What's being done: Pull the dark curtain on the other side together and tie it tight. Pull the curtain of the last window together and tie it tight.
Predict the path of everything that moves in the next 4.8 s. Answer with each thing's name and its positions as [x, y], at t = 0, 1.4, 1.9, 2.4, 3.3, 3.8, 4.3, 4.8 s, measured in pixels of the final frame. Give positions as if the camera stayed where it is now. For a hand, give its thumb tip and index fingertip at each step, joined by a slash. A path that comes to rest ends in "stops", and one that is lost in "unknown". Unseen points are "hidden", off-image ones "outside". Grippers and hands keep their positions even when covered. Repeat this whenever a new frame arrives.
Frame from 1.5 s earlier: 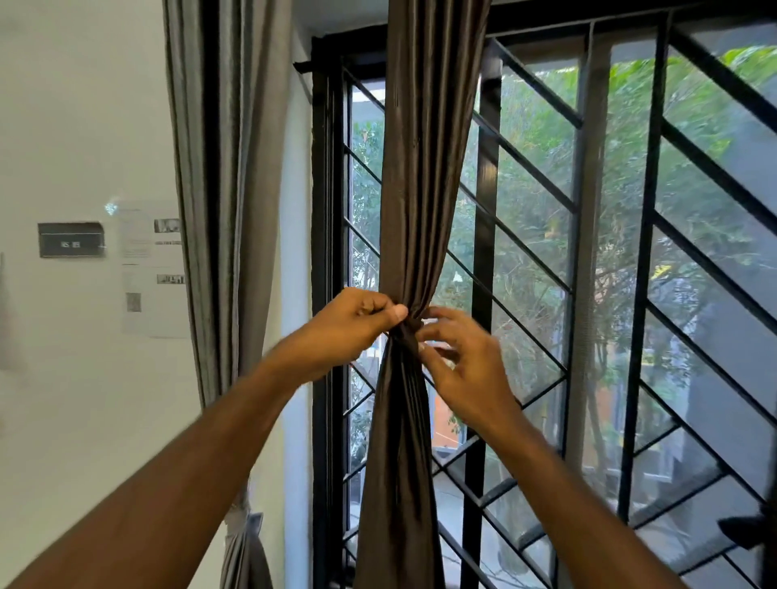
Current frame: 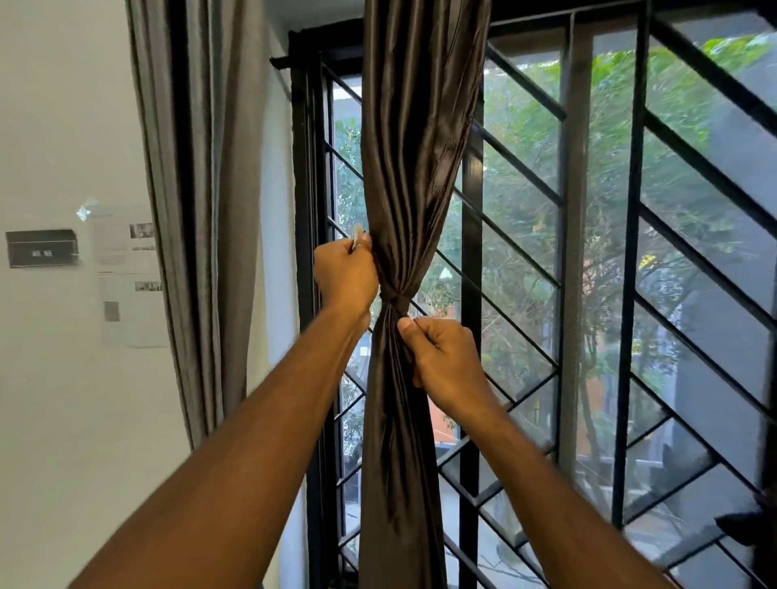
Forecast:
dark brown satin curtain: [401, 267] outside stops
left hand: [365, 235]/[359, 266] [715, 245]/[676, 258] outside outside outside outside outside outside
right hand: [403, 315]/[428, 358] outside outside outside outside outside outside outside

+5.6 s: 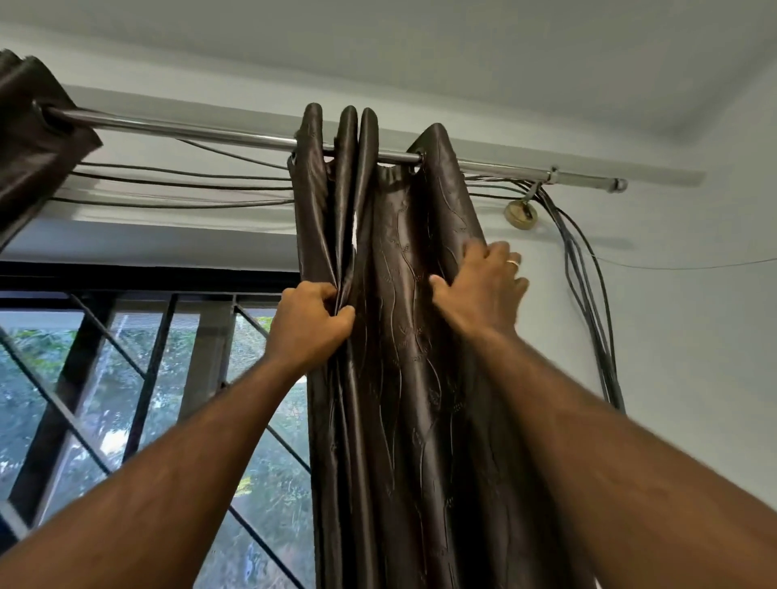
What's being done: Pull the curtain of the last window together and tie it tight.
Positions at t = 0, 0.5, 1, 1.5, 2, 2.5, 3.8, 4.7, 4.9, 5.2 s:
dark brown patterned curtain: [407, 352] [282, 336] [284, 493] outside outside outside outside outside outside outside
left hand: [353, 306]/[346, 320] [278, 300]/[279, 308] [288, 450]/[273, 448] outside outside outside outside outside outside outside
right hand: [432, 278]/[467, 252] [266, 247]/[266, 253] [315, 442]/[313, 375] outside outside outside outside outside outside outside

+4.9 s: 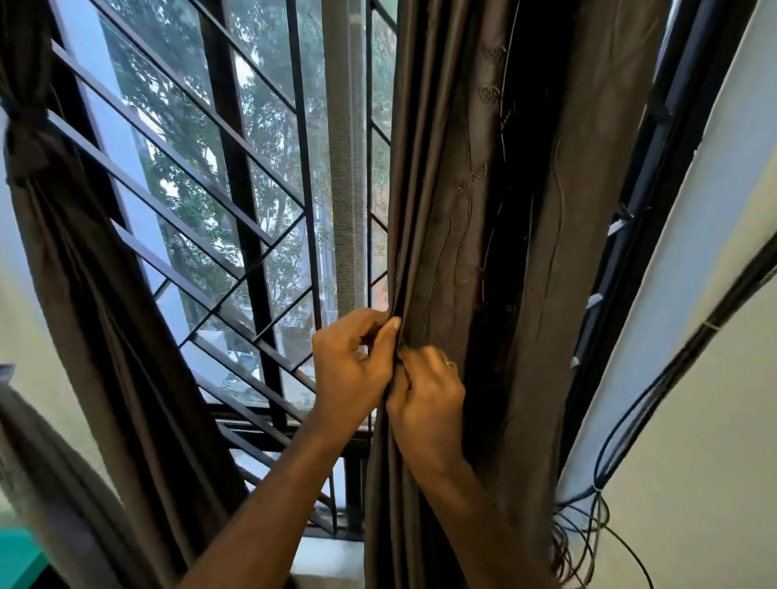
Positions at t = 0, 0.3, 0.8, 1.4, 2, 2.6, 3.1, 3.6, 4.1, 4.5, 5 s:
dark brown patterned curtain: [486, 291] [490, 297] [479, 285] [457, 288] [439, 289] [433, 281] [422, 274] [430, 279] [416, 274] [412, 275] [426, 278]
left hand: [389, 318]/[392, 330] [407, 318]/[401, 329] [387, 307]/[381, 323] [409, 319]/[406, 334] [406, 321]/[402, 337] [375, 307]/[373, 324] [377, 305]/[375, 316] [393, 317]/[397, 327] [385, 312]/[378, 329] [372, 306]/[365, 325] [396, 308]/[389, 328]
right hand: [408, 359]/[397, 361] [396, 360]/[394, 353] [487, 363]/[537, 346] [445, 354]/[436, 362] [406, 352]/[402, 365] [459, 326]/[501, 298] [462, 339]/[462, 333] [401, 354]/[397, 361] [432, 352]/[433, 334] [450, 330]/[453, 326] [408, 351]/[407, 325]

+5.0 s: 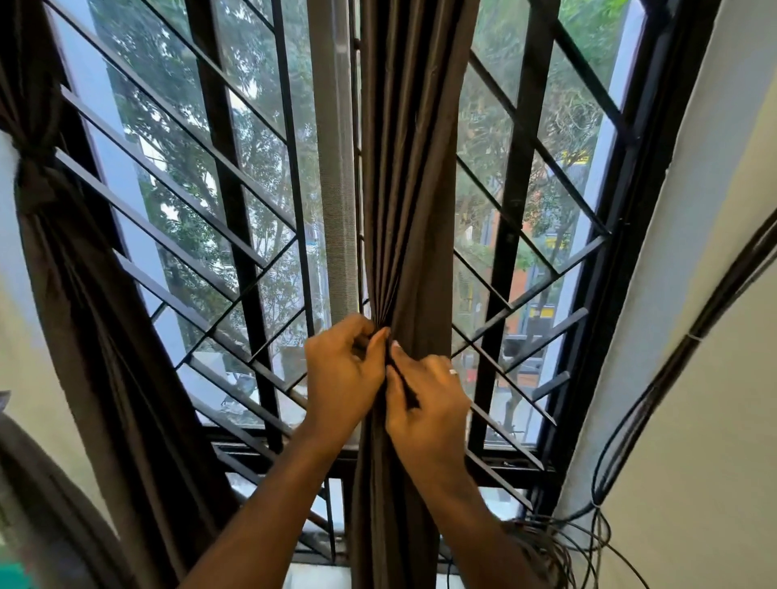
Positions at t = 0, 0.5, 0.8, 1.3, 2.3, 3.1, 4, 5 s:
dark brown patterned curtain: [409, 298] [399, 291] [395, 293] [378, 313] [370, 296] [356, 291] [388, 296] [371, 293]
left hand: [381, 327]/[374, 347] [376, 329]/[363, 345] [366, 326]/[355, 344] [358, 328]/[350, 346] [337, 328]/[321, 341] [350, 335]/[351, 342] [351, 335]/[348, 321] [373, 338]/[368, 360]
right hand: [394, 369]/[393, 343] [380, 375]/[365, 363] [417, 335]/[432, 315] [384, 369]/[381, 372] [414, 342]/[417, 340] [385, 364]/[386, 351] [351, 382]/[361, 356] [375, 381]/[366, 364]

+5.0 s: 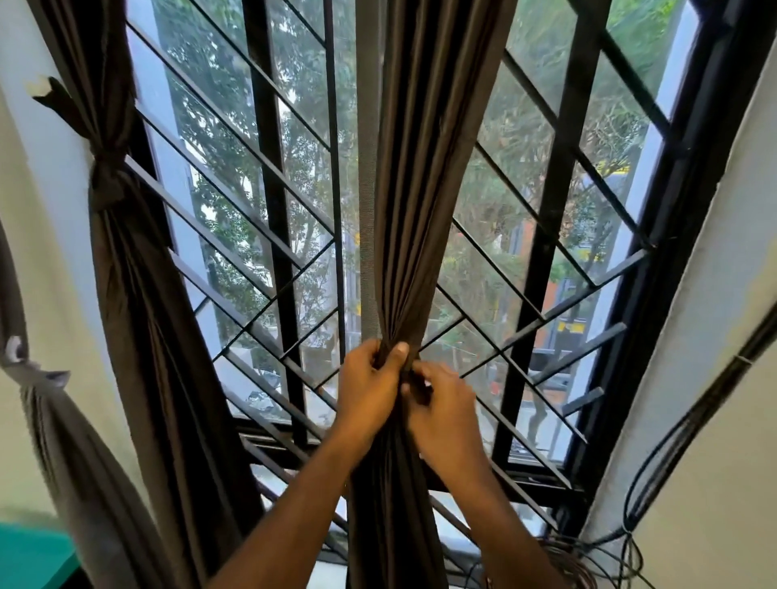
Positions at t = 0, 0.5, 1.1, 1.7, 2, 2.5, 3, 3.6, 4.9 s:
dark brown patterned curtain: [407, 298] [412, 308] [412, 316] [413, 318] [415, 315] [399, 319] [401, 318] [397, 314] [432, 330]
left hand: [408, 341]/[402, 362] [410, 346]/[414, 371] [417, 358]/[404, 377] [406, 369]/[405, 389] [411, 365]/[400, 390] [407, 365]/[403, 369] [404, 378]/[388, 380] [399, 346]/[387, 359] [408, 306]/[419, 332]
right hand: [408, 383]/[399, 367] [434, 361]/[416, 365] [398, 386]/[387, 395] [421, 382]/[413, 375] [424, 357]/[440, 341] [408, 383]/[400, 354] [406, 373]/[404, 379] [428, 347]/[426, 381] [440, 394]/[447, 417]

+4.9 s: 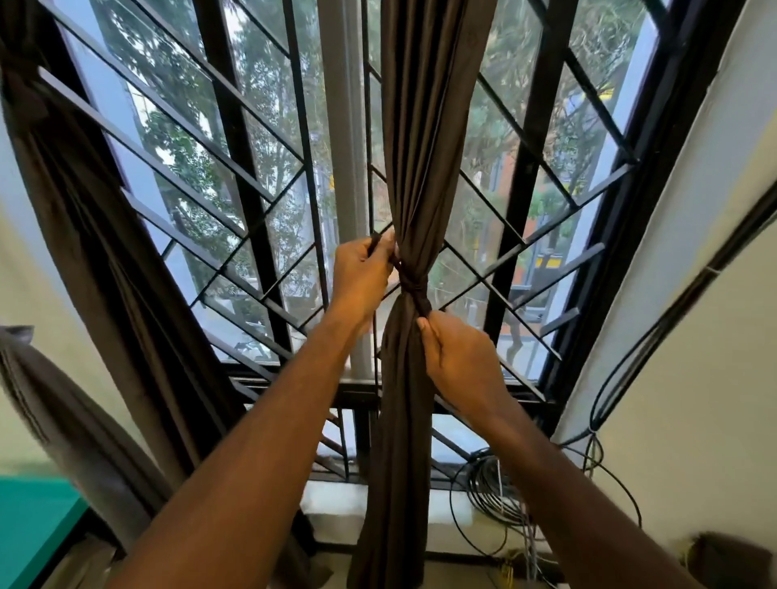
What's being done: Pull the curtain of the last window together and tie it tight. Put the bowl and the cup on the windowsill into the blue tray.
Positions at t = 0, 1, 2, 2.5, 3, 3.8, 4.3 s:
dark brown patterned curtain: [414, 267] [505, 517] stops
small white bowl: hidden [385, 495] [385, 495] [384, 501] [384, 507] outside outside
left hand: [388, 234]/[400, 259] [326, 424]/[324, 446] [348, 499]/[347, 510] [355, 502]/[355, 512] [342, 518]/[341, 528] outside outside
right hand: [424, 319]/[431, 341] [356, 437]/[360, 455] [376, 512]/[376, 521] unknown

